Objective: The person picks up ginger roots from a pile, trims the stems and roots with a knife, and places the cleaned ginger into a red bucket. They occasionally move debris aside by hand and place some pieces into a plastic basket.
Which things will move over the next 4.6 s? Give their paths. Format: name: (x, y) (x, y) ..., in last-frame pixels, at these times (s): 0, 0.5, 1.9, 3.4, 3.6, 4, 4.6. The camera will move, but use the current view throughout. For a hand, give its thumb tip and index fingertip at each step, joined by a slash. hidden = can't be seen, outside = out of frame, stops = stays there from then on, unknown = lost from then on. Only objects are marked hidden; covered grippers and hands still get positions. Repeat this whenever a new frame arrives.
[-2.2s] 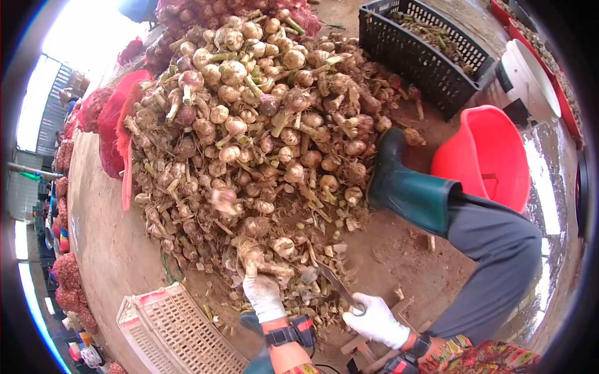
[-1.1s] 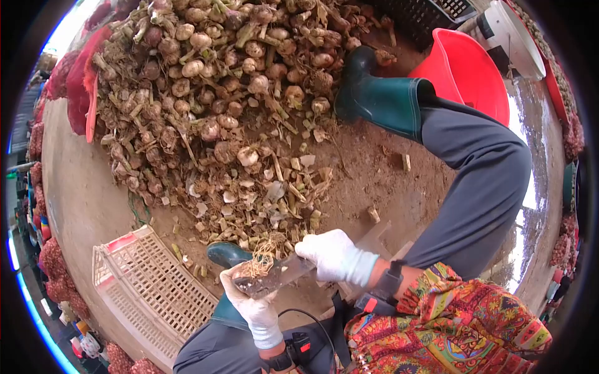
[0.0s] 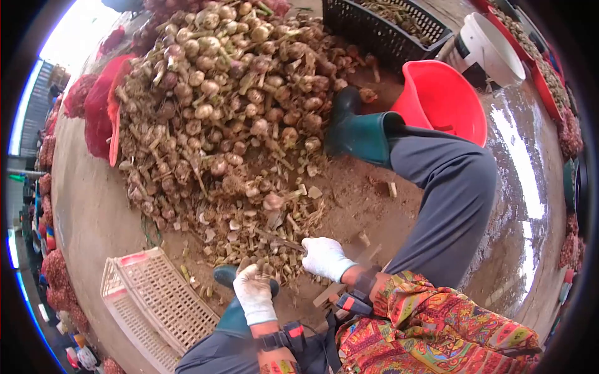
steel cleaver knife: (283, 243) (315, 192) (312, 232) (277, 252) (270, 253) (293, 254) (294, 214)
pale garlic bulb: hidden hidden (248, 176) (236, 274) (237, 272) (225, 278) hidden
left hand: (251, 266)/(243, 254) (271, 201)/(262, 186) (259, 171)/(244, 177) (256, 280)/(223, 263) (254, 277)/(233, 261) (219, 281)/(219, 273) (238, 193)/(220, 179)
right hand: (306, 257)/(307, 252) (320, 220)/(323, 219) (306, 235)/(315, 235) (306, 265)/(307, 261) (292, 271)/(297, 268) (299, 263)/(303, 258) (302, 239)/(309, 239)

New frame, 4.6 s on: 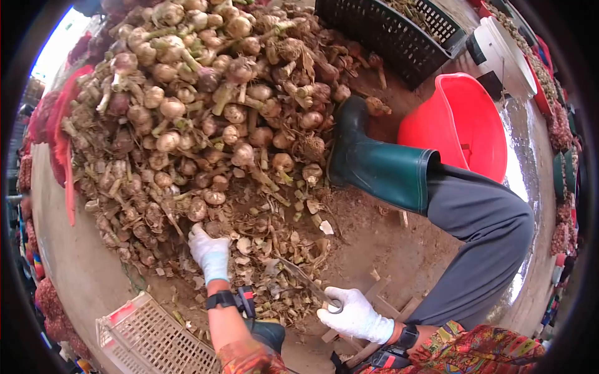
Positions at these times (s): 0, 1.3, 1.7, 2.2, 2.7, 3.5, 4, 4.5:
steel cleaver knife: (305, 280) (285, 352) (286, 324) (307, 308) (330, 255) outside (290, 351) (303, 336)
brown garlic bulb: (215, 229) (272, 370) outside outside hidden hidden hidden hidden
small garlic bulb: hidden hidden hidden hidden (255, 224) outside (261, 359) (241, 357)
left hand: (226, 241)/(201, 225) (287, 359)/(255, 353) outside/(225, 364) (221, 373)/(216, 365) (265, 223)/(249, 229) outside (275, 358)/(262, 357) (255, 354)/(235, 348)
right hand: (321, 312)/(327, 307) (316, 338)/(310, 331) (315, 337)/(318, 332) (314, 331)/(314, 323) (331, 299)/(333, 295) (330, 361)/(329, 358) (324, 338)/(317, 330) (311, 342)/(316, 335)

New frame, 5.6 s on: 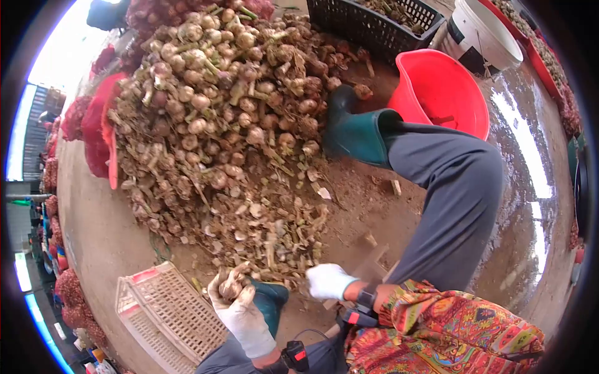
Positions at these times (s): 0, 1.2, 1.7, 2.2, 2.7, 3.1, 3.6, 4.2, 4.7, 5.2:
steel cleaver knife: hidden (298, 216) (315, 202) (323, 197) (331, 192) (325, 191) (271, 283) (294, 248) (265, 267) (276, 241)
garlic piece with green stalk: hidden (226, 165) (243, 214) (389, 78) hidden hidden hidden hidden hidden hidden
reddish garlic bulb: hidden hidden hidden hidden hidden (224, 167) (244, 271) (244, 304) (242, 282) hidden
left hand: (247, 290)/(219, 274) (233, 164)/(223, 160) (224, 190)/(231, 186) (387, 61)/(380, 51) (234, 159)/(226, 158) (229, 174)/(224, 166) (257, 286)/(234, 263) (261, 306)/(239, 294) (252, 282)/(239, 271) (199, 233)/(189, 228)
right hand: (308, 286)/(310, 282) (306, 240)/(315, 238) (314, 235)/(319, 232) (315, 233)/(317, 227) (316, 228)/(323, 229) (311, 224)/(317, 225) (313, 277)/(307, 270) (322, 259)/(318, 251) (285, 284)/(287, 277) (296, 269)/(302, 263)

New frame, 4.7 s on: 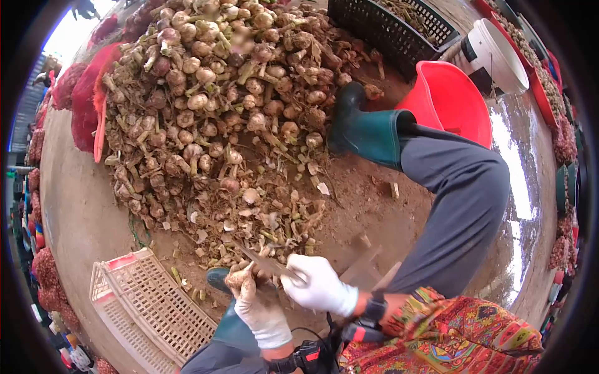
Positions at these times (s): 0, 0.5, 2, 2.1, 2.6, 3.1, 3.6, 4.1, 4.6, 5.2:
steel cleaver knife: (267, 263) (278, 234) (271, 304) (272, 302) (272, 252) (294, 261) (303, 254) (296, 232) (279, 279) (263, 307)
large purple garlic bulb: hidden hidden (246, 296) (249, 292) (224, 301) (241, 278) hidden hidden hidden hidden
muddy garlic bulb: hidden hidden hidden hidden hidden hidden hidden (248, 212) (234, 291) (250, 287)
left hand: (252, 279)/(235, 266) (191, 220)/(179, 213) (259, 296)/(240, 286) (266, 294)/(242, 285) (250, 303)/(205, 285) (245, 280)/(239, 268) (181, 210)/(174, 204) (235, 204)/(230, 205) (260, 301)/(224, 279) (241, 301)/(228, 284)
right hand: (289, 282)/(291, 275) (298, 266)/(304, 260) (308, 295)/(302, 286) (307, 291)/(301, 282) (305, 271)/(307, 265) (299, 270)/(301, 266) (299, 263)/(306, 260) (302, 245)/(308, 243) (300, 289)/(302, 285) (308, 296)/(301, 289)

